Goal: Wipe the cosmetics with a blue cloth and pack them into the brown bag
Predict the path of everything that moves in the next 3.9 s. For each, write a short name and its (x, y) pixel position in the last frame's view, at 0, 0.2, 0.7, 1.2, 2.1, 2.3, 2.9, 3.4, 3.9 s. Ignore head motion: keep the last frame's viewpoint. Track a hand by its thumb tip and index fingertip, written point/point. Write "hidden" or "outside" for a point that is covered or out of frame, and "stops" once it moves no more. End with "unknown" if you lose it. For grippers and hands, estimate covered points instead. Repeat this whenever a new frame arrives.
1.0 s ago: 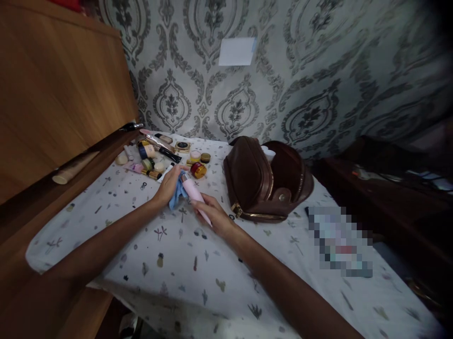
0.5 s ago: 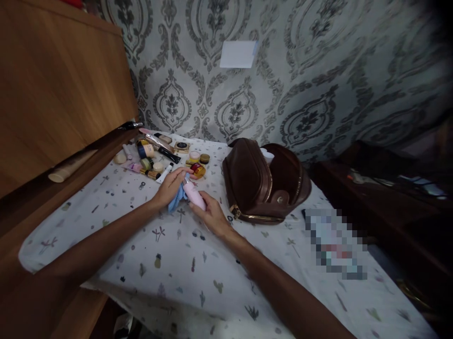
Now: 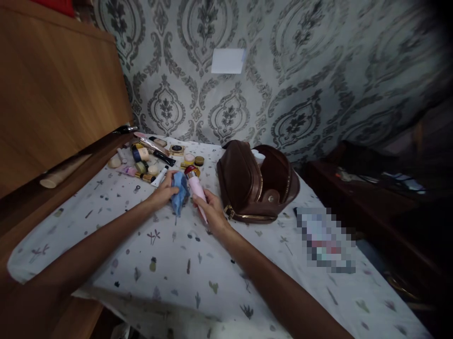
blue cloth: (180, 191) (175, 175) (178, 187) (173, 191) (171, 183) (172, 185) (182, 192) (179, 194) (178, 194)
pink tube with silver cap: (197, 192) (194, 195) (191, 199) (192, 209) (188, 202) (186, 197) (191, 195) (182, 201) (183, 200)
left hand: (180, 188)/(181, 172) (178, 173)/(179, 168) (183, 175)/(178, 185) (180, 173)/(173, 184) (178, 172)/(176, 177) (180, 173)/(174, 179) (189, 178)/(187, 186) (182, 173)/(180, 183) (185, 177)/(183, 188)
right hand: (191, 194)/(193, 195) (190, 197)/(190, 198) (185, 203)/(184, 202) (186, 200)/(182, 196) (186, 200)/(183, 198) (179, 210)/(185, 193) (191, 195)/(187, 192) (177, 208)/(185, 199) (175, 213)/(186, 201)

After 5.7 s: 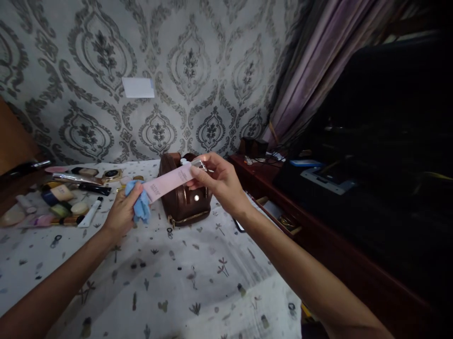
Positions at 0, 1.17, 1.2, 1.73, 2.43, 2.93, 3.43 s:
blue cloth: (140, 202) (151, 201) (153, 201) (151, 220) (152, 223) (150, 223) (141, 215)
pink tube with silver cap: (170, 181) (191, 182) (194, 179) (200, 172) hidden hidden hidden
left hand: (144, 182)/(139, 200) (157, 190)/(156, 193) (159, 190)/(157, 192) (160, 209)/(155, 214) (161, 211)/(157, 217) (159, 211)/(157, 217) (148, 204)/(148, 209)
right hand: (191, 168)/(197, 167) (203, 187)/(209, 182) (206, 185)/(213, 180) (206, 178)/(210, 176) (184, 166)/(177, 164) (178, 181)/(177, 182) unknown

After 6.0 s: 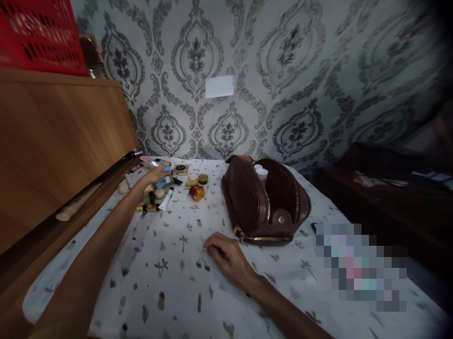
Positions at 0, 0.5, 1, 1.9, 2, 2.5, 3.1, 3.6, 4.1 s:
blue cloth: (163, 177) (176, 190) (179, 205) (195, 233) (190, 231) (182, 241) (192, 236) (191, 235) (186, 237)
frosted jar with gold lid: hidden (184, 191) (186, 210) (204, 229) (203, 233) (200, 239) (206, 238) (207, 232) (202, 232)
left hand: (171, 172)/(167, 173) (185, 182)/(183, 184) (188, 198)/(187, 198) (205, 221)/(208, 219) (204, 227)/(209, 215) (202, 224)/(206, 227) (205, 226)/(202, 220) (205, 223)/(205, 221) (201, 216)/(205, 220)
right hand: (212, 246)/(204, 251) (212, 247)/(204, 251) (210, 244)/(202, 235) (198, 244)/(203, 218) (196, 247)/(203, 218) (194, 255)/(209, 218) (198, 249)/(209, 217) (199, 244)/(218, 215) (200, 245)/(210, 221)

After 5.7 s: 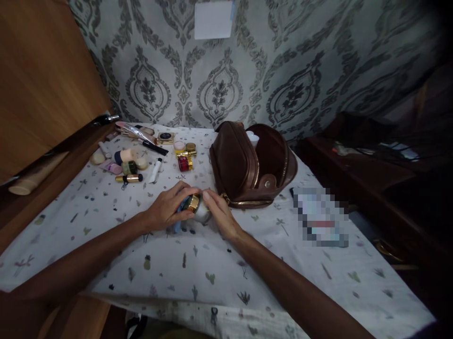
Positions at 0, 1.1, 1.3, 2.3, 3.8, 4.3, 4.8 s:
blue cloth: (180, 212) (184, 212) (182, 209) (177, 200) (179, 197) (179, 198) (175, 214)
frosted jar with gold lid: (198, 207) (200, 207) (197, 209) (184, 210) (195, 196) (190, 198) (197, 190)
left hand: (194, 211)/(201, 190) (200, 213)/(200, 193) (196, 209)/(199, 191) (188, 196)/(194, 197) (194, 204)/(199, 184) (198, 210)/(196, 180) (198, 207)/(198, 200)

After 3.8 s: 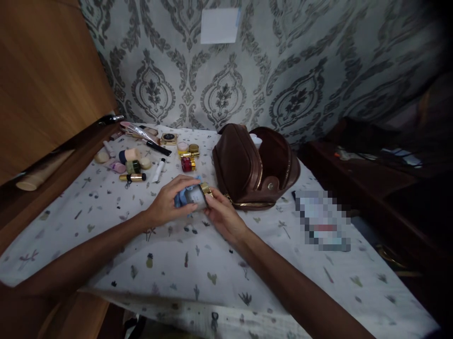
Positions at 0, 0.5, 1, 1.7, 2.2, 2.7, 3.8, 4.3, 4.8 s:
blue cloth: (183, 196) (182, 198) (178, 213) (259, 173) (245, 171) (243, 172) stops
pink tube with silver cap: hidden hidden hidden hidden (249, 147) (249, 147) hidden (260, 140) (286, 134)
frosted jar with gold lid: (201, 194) (197, 196) (199, 191) (284, 137) (266, 158) (255, 164) hidden (257, 169) (257, 169)
brown leather cosmetics bag: (255, 169) (255, 169) (255, 169) (255, 169) (260, 172) (263, 170) (266, 168) (266, 170) (270, 168)
left hand: (198, 204)/(202, 183) (202, 209)/(199, 180) (202, 206)/(201, 200) (247, 172)/(272, 170) (238, 175)/(260, 170) (240, 177)/(261, 170) (239, 179)/(261, 170) (236, 179)/(261, 170) (237, 179)/(265, 170)
right hand: (205, 194)/(202, 190) (201, 199)/(201, 189) (200, 205)/(209, 177) (282, 143)/(291, 125) (266, 170)/(266, 160) (259, 175)/(252, 163) (244, 154)/(240, 150) (271, 130)/(263, 129) (311, 114)/(299, 112)

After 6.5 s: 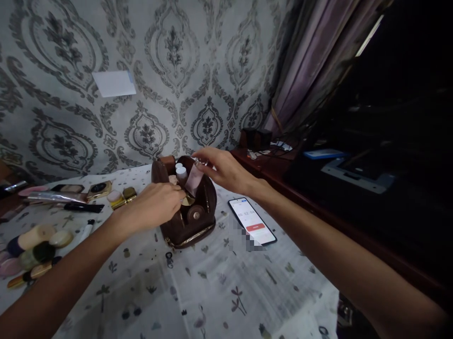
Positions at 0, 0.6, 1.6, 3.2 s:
blue cloth: hidden (179, 201) (174, 199) (170, 188)
right hand: (199, 165)/(191, 159) (193, 173)/(185, 170) (191, 173)/(184, 168) (193, 212)/(189, 214)

